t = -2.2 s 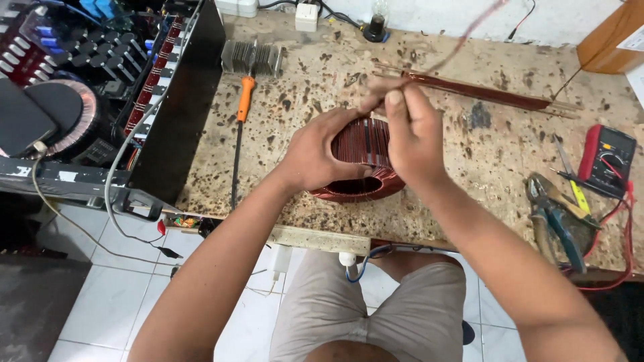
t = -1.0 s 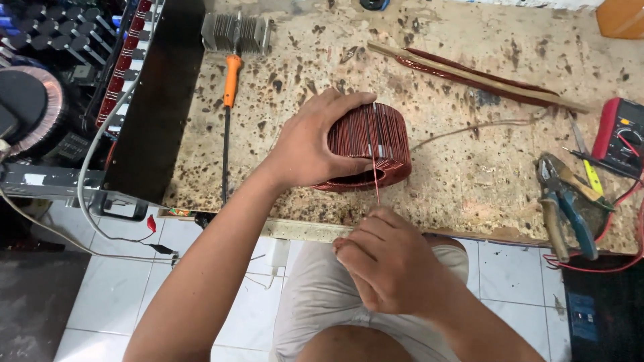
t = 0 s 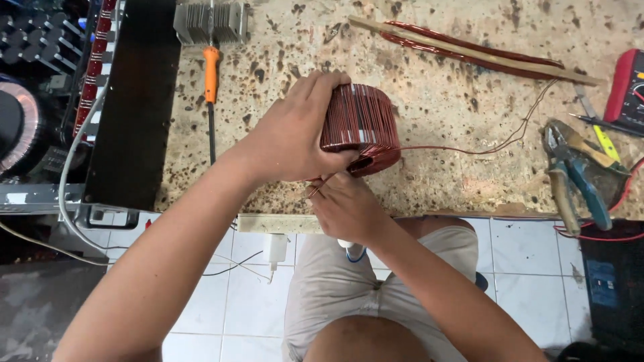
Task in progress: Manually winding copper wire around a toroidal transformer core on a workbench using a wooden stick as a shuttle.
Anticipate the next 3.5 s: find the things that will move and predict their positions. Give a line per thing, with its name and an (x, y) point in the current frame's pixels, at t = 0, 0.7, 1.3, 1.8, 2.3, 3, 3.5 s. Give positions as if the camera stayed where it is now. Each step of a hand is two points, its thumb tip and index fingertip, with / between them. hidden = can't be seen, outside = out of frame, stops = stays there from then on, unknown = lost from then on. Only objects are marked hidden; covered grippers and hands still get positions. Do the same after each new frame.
copper-wound toroidal transformer core: (358, 129) (328, 135) (355, 153) (361, 153) (376, 148) (388, 143) (378, 145)
loose strand of copper wire: (347, 169) (433, 140) (443, 164) (447, 301) (466, 283) (474, 265) (485, 261)
left hand: (354, 159)/(345, 82) (322, 168)/(298, 81) (348, 186)/(316, 113) (355, 182)/(332, 104) (369, 182)/(359, 101) (381, 179)/(373, 102) (368, 184)/(351, 99)
right hand: (310, 200)/(314, 192) (350, 170)/(359, 114) (357, 286)/(357, 218) (421, 313)/(404, 309) (373, 191)/(359, 176) (378, 181)/(365, 187) (420, 221)/(415, 205)

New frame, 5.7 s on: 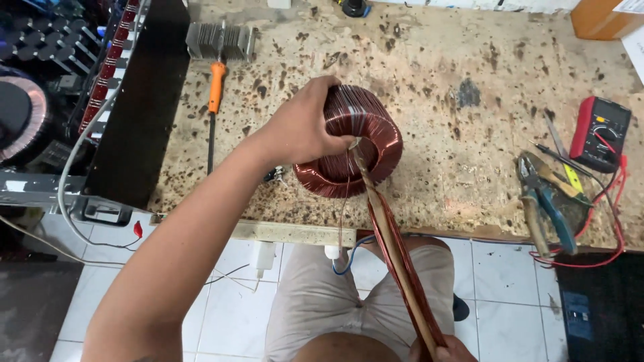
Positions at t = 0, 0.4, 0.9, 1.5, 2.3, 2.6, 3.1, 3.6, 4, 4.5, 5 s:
copper-wound toroidal transformer core: (350, 142) (356, 155) (337, 157) (342, 154) (346, 151) (346, 146) (363, 154) (361, 158) (365, 203) (359, 207) (358, 208)
wooden shuttle stick loaded with copper wire: (401, 263) (337, 184) (354, 104) (368, 42) stops
loose strand of copper wire: (341, 221) (341, 221) (304, 246) (377, 94) (344, 81) (339, 15) (363, 67) (424, 75) (484, 134) (463, 124) (458, 116)
left hand: (357, 147)/(335, 80) (349, 187)/(339, 107) (325, 189)/(313, 110) (331, 187)/(318, 112) (343, 185)/(328, 110) (351, 160)/(336, 107) (368, 184)/(346, 91) (371, 182)/(364, 112) (373, 251)/(349, 174) (373, 267)/(354, 210) (365, 260)/(355, 185)
right hand: (433, 336)/(408, 346) (429, 155)/(420, 156) (353, 92)/(360, 103) (362, 110)/(351, 129) (343, 51)/(332, 56) (325, 49)/(318, 44) outside (384, 99)/(369, 87) (419, 174)/(418, 148) (417, 160)/(413, 144) (411, 155)/(405, 141)

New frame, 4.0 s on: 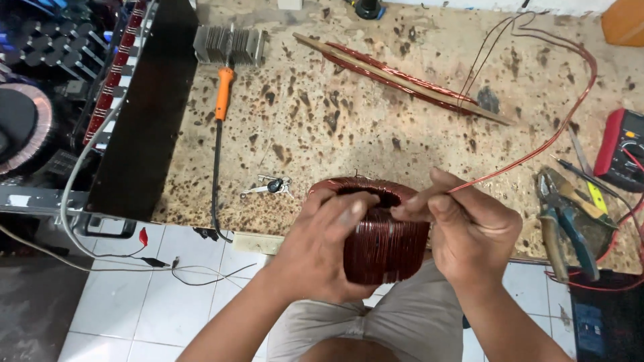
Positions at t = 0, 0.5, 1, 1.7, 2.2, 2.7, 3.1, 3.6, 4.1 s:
copper-wound toroidal transformer core: (376, 231) (370, 237) (368, 234) (358, 178) (350, 180) (361, 178) (366, 179) (372, 177) (379, 176)
loose strand of copper wire: (508, 166) (485, 154) (479, 146) (394, 67) (367, 75) (402, 203) (411, 216) (397, 229) (390, 202)
left hand: (383, 279)/(361, 206) (382, 297)/(366, 247) (374, 287)/(366, 212) (366, 202)/(350, 132) (358, 201)/(339, 129) (361, 204)/(355, 144) (369, 205)/(362, 144) (365, 211)/(367, 134) (375, 217)/(366, 133)
right hand: (435, 204)/(434, 175) (434, 189)/(429, 171) (427, 185)/(421, 168) (380, 91)/(373, 77) (359, 97)/(347, 91) (380, 257)/(369, 252) (388, 267)/(376, 255) (377, 270)/(366, 256) (361, 247)/(355, 239)

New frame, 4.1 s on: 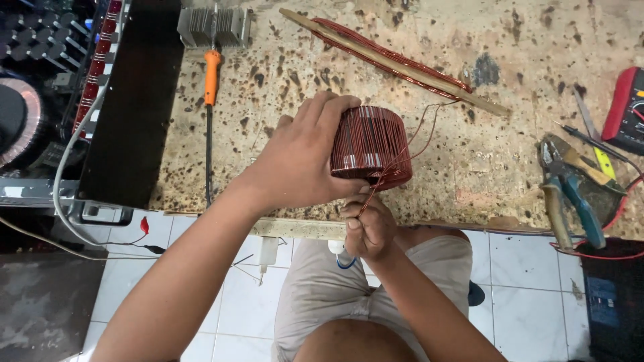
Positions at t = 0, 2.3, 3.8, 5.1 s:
copper-wound toroidal transformer core: (368, 148) (347, 143) (338, 147) (340, 146)
wooden shuttle stick loaded with copper wire: (392, 62) (407, 264) (448, 55) (448, 55)
loose strand of copper wire: (382, 176) (344, 272) (363, 65) (321, 32)
left hand: (366, 190)/(353, 104) (348, 155)/(327, 88) (333, 182)/(314, 97) (332, 178)/(309, 93)
right hand: (355, 223)/(349, 215) outside/(442, 332) (366, 79)/(355, 91) (323, 58)/(321, 62)

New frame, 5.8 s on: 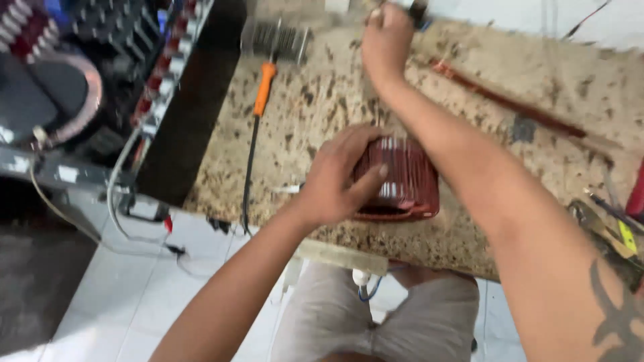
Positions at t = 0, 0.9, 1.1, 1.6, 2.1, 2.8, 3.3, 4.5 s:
copper-wound toroidal transformer core: (394, 178) (386, 191) (391, 190) (396, 190) (399, 184) (404, 187) stops
loose strand of copper wire: (382, 111) (488, 138) (476, 234) (468, 250) (425, 212) (434, 242) (441, 232) (431, 221)
left hand: (384, 168)/(389, 134) (395, 205)/(398, 136) (393, 202)/(395, 143) (399, 208)/(401, 138) (390, 202)/(403, 130) (396, 207)/(401, 135) (393, 204)/(398, 134) (403, 199)/(404, 134)
right hand: (379, 14)/(377, 31) (445, 150)/(417, 138) (452, 229)/(431, 209) (427, 283)/(406, 272) (371, 248)/(366, 243) (408, 259)/(401, 250) (384, 214)/(378, 213) (378, 209)/(373, 204)

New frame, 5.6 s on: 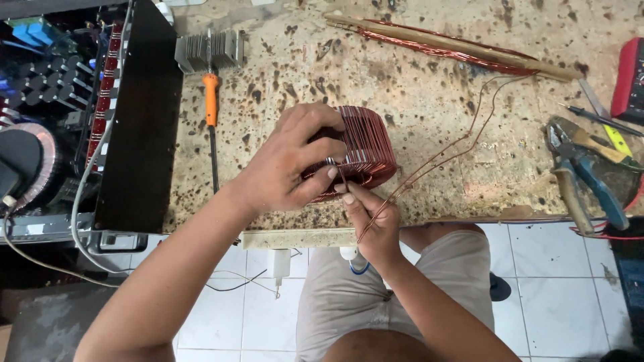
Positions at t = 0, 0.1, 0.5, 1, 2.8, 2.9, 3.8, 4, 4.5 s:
copper-wound toroidal transformer core: (350, 151) (351, 151) (355, 149) (356, 144) (326, 142) (325, 144) (329, 140) (341, 147) (337, 154)
wooden shuttle stick loaded with copper wire: (449, 47) (449, 47) (449, 47) (449, 47) hidden (554, 27) (422, 274) (407, 278) (340, 192)
loose strand of copper wire: (402, 186) (403, 185) (400, 175) (402, 169) hidden (513, 174) (329, 345) stops
left hand: (334, 172)/(346, 160) (334, 171)/(348, 161) (333, 170)/(346, 162) (354, 179)/(341, 94) (328, 152)/(303, 81) (332, 150)/(304, 79) (339, 143)/(315, 73) (354, 163)/(330, 81) (334, 184)/(317, 101)
right hand: (347, 197)/(337, 190) (348, 196)/(338, 188) (343, 190)/(334, 187) (348, 183)/(348, 205) unknown

